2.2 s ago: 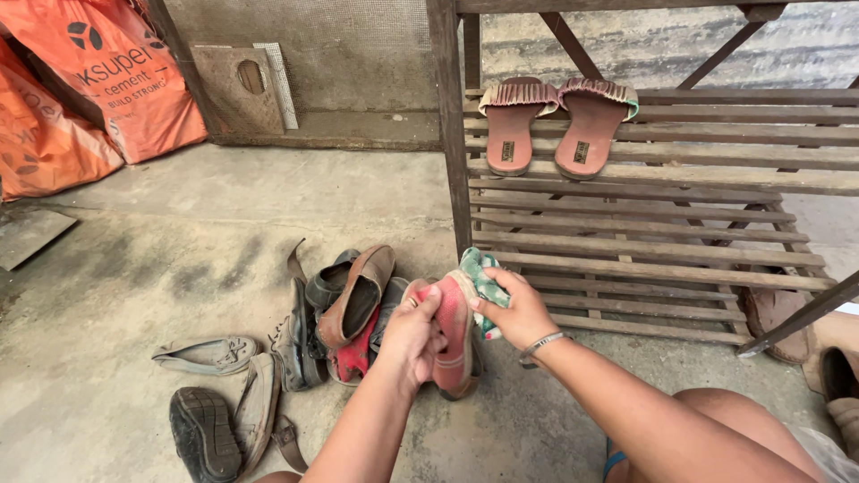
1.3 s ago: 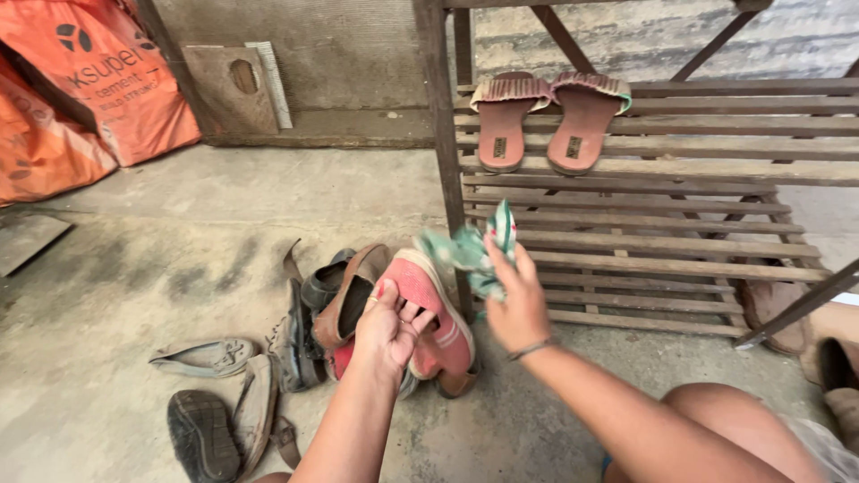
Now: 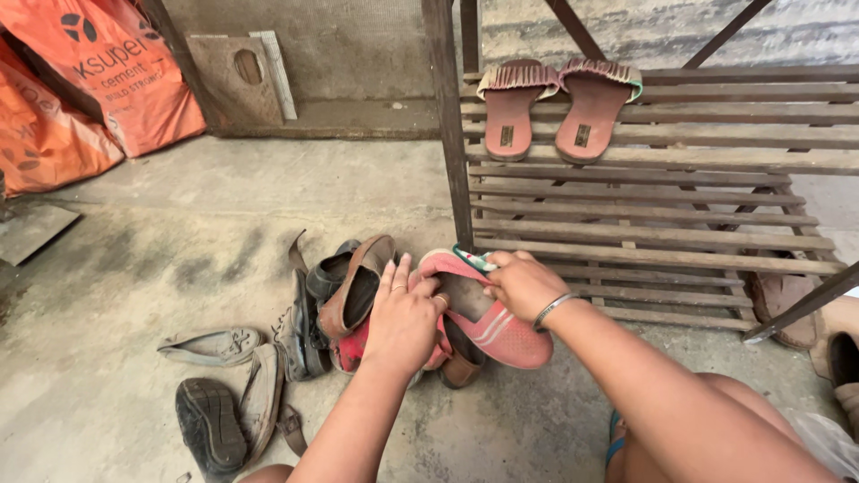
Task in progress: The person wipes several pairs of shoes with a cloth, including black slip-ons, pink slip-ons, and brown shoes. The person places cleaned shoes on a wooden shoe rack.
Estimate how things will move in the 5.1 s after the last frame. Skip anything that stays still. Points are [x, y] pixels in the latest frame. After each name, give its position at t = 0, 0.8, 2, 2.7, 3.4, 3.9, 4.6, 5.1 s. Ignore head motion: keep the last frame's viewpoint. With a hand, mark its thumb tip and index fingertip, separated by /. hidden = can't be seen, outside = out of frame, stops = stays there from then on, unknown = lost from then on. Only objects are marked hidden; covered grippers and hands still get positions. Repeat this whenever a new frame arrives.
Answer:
pink slip-on shoe with white stripes: [483, 311] [411, 299] [416, 298] [421, 288] [434, 292] [428, 298] [445, 314] [449, 333]
green floral cloth: [475, 260] [480, 311] [477, 304] [494, 283] [497, 211] [490, 214] [488, 262] [442, 315]
left hand: [433, 314]/[440, 302] [383, 307]/[378, 308] [389, 307]/[384, 311] [389, 300]/[388, 304] [402, 299]/[394, 303] [392, 305]/[391, 308] [408, 315]/[411, 311] [413, 317]/[410, 310]
right hand: [484, 294]/[491, 289] [508, 307]/[494, 290] [494, 292]/[472, 285] [513, 283]/[486, 272] [507, 237]/[499, 201] [521, 241]/[498, 219] [511, 260]/[493, 250] [440, 312]/[427, 299]

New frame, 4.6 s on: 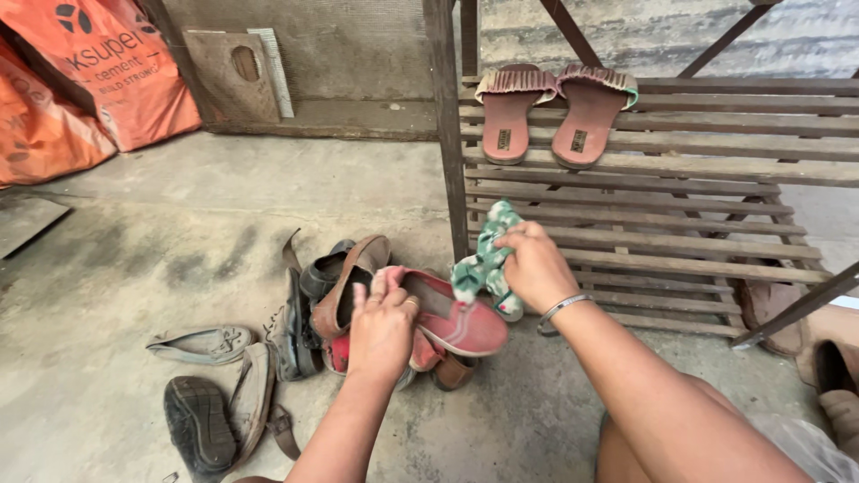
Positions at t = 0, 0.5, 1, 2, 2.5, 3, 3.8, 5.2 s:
pink slip-on shoe with white stripes: [443, 313] [447, 331] [443, 346] [438, 335] [433, 337] [441, 347] [417, 367] [432, 399]
green floral cloth: [487, 262] [440, 314] [461, 346] [504, 280] [491, 374] [488, 374] [482, 340] [460, 319]
left hand: [405, 313]/[409, 308] [411, 315]/[408, 307] [427, 340]/[437, 323] [411, 340]/[419, 333] [397, 314]/[405, 300] [444, 359]/[440, 346] [400, 349]/[402, 354] [435, 377]/[438, 374]
right hand: [511, 260]/[493, 249] [439, 310]/[425, 297] [458, 325]/[443, 321] [516, 282]/[485, 261] [462, 350]/[457, 338] [464, 352]/[456, 342] [495, 342]/[492, 340] [465, 353]/[459, 351]

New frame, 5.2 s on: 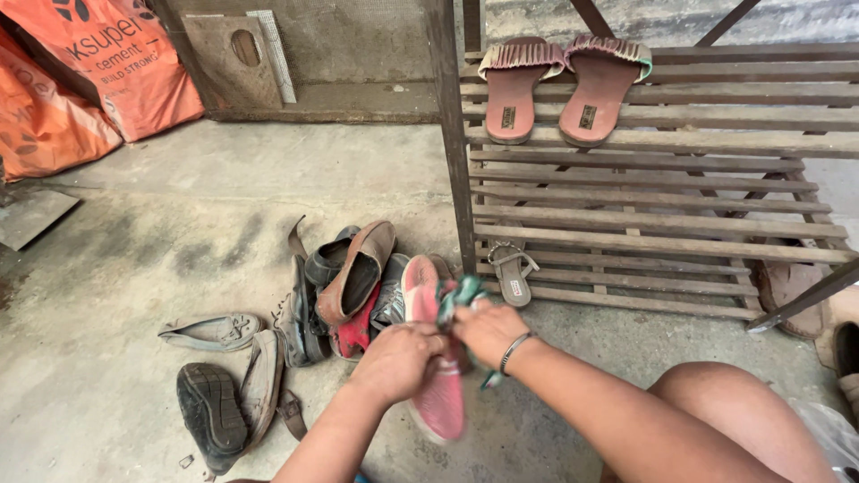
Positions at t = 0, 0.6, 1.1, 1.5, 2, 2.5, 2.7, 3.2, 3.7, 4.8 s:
pink slip-on shoe with white stripes: [438, 382] [446, 391] [461, 395] [434, 362] [419, 330] [426, 332] [423, 339] [417, 332] [438, 416] [463, 418]
green floral cloth: [464, 302] [456, 309] [468, 302] [489, 287] [506, 262] [492, 280] [543, 213] [484, 277] [487, 281] [529, 402]
left hand: [440, 361]/[443, 357] [449, 371]/[457, 371] [467, 382]/[476, 381] [436, 364]/[432, 348] [416, 349]/[415, 343] [426, 351]/[416, 346] [435, 357]/[414, 338] [445, 329]/[415, 321] [421, 327]/[421, 327] [380, 309]/[372, 314]
right hand: [470, 336]/[464, 334] [474, 359]/[466, 359] [478, 353]/[458, 336] [476, 328]/[473, 323] [515, 256]/[516, 234] [517, 264]/[497, 259] [558, 216]/[557, 201] [507, 275]/[490, 268] [501, 286]/[483, 282] [507, 460]/[509, 427]

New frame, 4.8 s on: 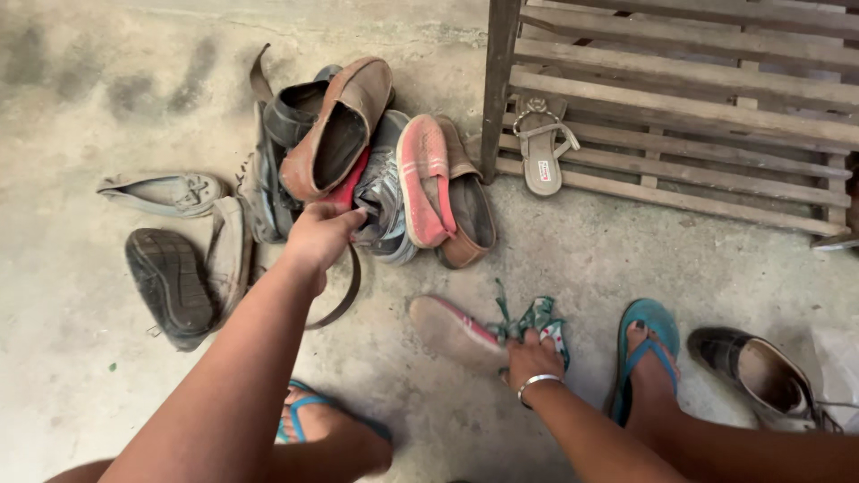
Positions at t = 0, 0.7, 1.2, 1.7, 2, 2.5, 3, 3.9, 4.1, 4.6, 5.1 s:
pink slip-on shoe with white stripes: [459, 334] [449, 314] [457, 258] [514, 178] [476, 223] [432, 210] [399, 182] [490, 216] [495, 222] [493, 228] [477, 236]
green floral cloth: [537, 326] [508, 373] [542, 354] [614, 339] [615, 393] [569, 210] [547, 241] [593, 355] [584, 358] [575, 336] [554, 343]
left hand: [365, 213]/[355, 216] [333, 213]/[333, 220] [316, 226]/[323, 230] [355, 217]/[380, 210] [381, 216]/[427, 221] [431, 203]/[469, 220] [437, 197]/[452, 169] [499, 218]/[497, 185] [493, 213]/[497, 201] [456, 222]/[421, 198] [479, 209]/[491, 211]
right hand: [503, 383]/[510, 348] [477, 353]/[476, 340] [516, 311]/[498, 286] [577, 275]/[539, 227] [563, 318]/[520, 273] [529, 319]/[532, 275] [534, 212]/[545, 193] [509, 274]/[563, 266] [517, 275]/[551, 263] [557, 227]/[561, 232] [526, 256]/[534, 250]

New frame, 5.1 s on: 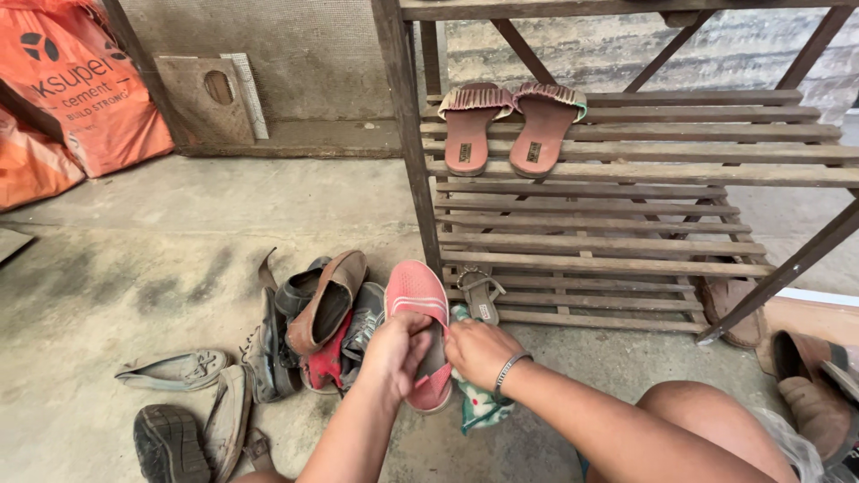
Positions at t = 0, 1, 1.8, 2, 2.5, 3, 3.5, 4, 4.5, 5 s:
pink slip-on shoe with white stripes: [419, 333] [421, 336] [414, 347] [403, 323] [401, 329] [409, 347] [421, 345] [414, 333] stops
green floral cloth: [479, 398] [491, 240] [505, 267] [498, 255] [518, 282] [458, 334] [448, 264] [476, 204] [485, 268] [504, 335]
left hand: [418, 315]/[426, 317] [403, 327]/[409, 319] [402, 324]/[407, 326] [391, 320]/[396, 319] [385, 320]/[396, 320] [408, 333]/[411, 336] [407, 327]/[413, 332] [402, 322]/[407, 329] stops
right hand: [449, 339]/[456, 338] [489, 286]/[472, 262] [493, 300]/[489, 288] [499, 285]/[482, 253] [518, 280]/[504, 255] [480, 332]/[466, 339] [482, 302]/[474, 296] [490, 266]/[471, 247] [494, 301]/[478, 289] [511, 332]/[505, 331]

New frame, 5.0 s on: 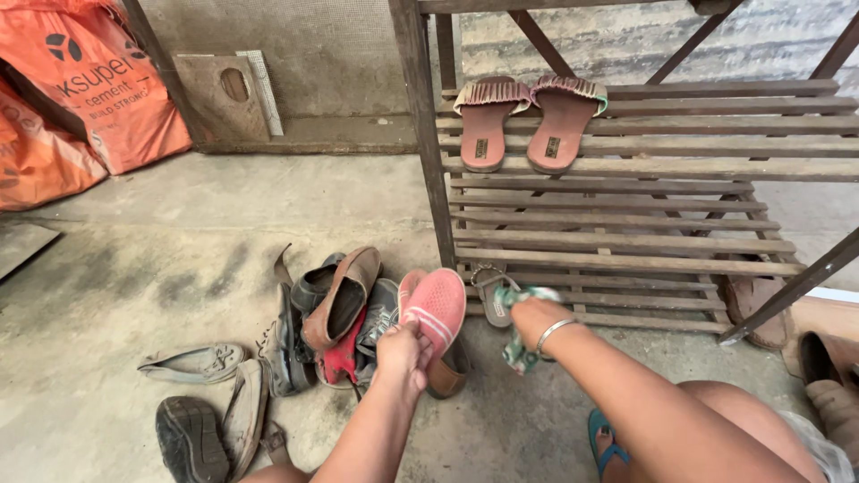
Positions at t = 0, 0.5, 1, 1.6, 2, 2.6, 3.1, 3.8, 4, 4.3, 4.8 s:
pink slip-on shoe with white stripes: [425, 322] [428, 336] [429, 317] [540, 253] [590, 252] [580, 267] [649, 232] [684, 123] [706, 117] [707, 118] [721, 107]
green floral cloth: [521, 329] [508, 306] [507, 369] [563, 387] [624, 363] [590, 365] [682, 352] [686, 209] [737, 224] [700, 210] [689, 212]
left hand: [414, 317]/[418, 324] [424, 322]/[430, 321] [419, 301]/[422, 300] [506, 258]/[516, 255] [581, 255]/[580, 253] [579, 311]/[572, 313] [633, 279]/[605, 263] [649, 167]/[643, 157] [658, 163]/[656, 151] [675, 148]/[668, 144] [573, 153]/[549, 133]
right hand: [528, 326]/[522, 324] [523, 320]/[522, 316] [507, 322]/[517, 324] [543, 331]/[553, 333] [630, 290]/[631, 296] [598, 303]/[595, 309] [678, 271]/[677, 283] [687, 202]/[731, 156] [685, 207]/[724, 154] [689, 205]/[727, 160] [670, 194]/[699, 153]

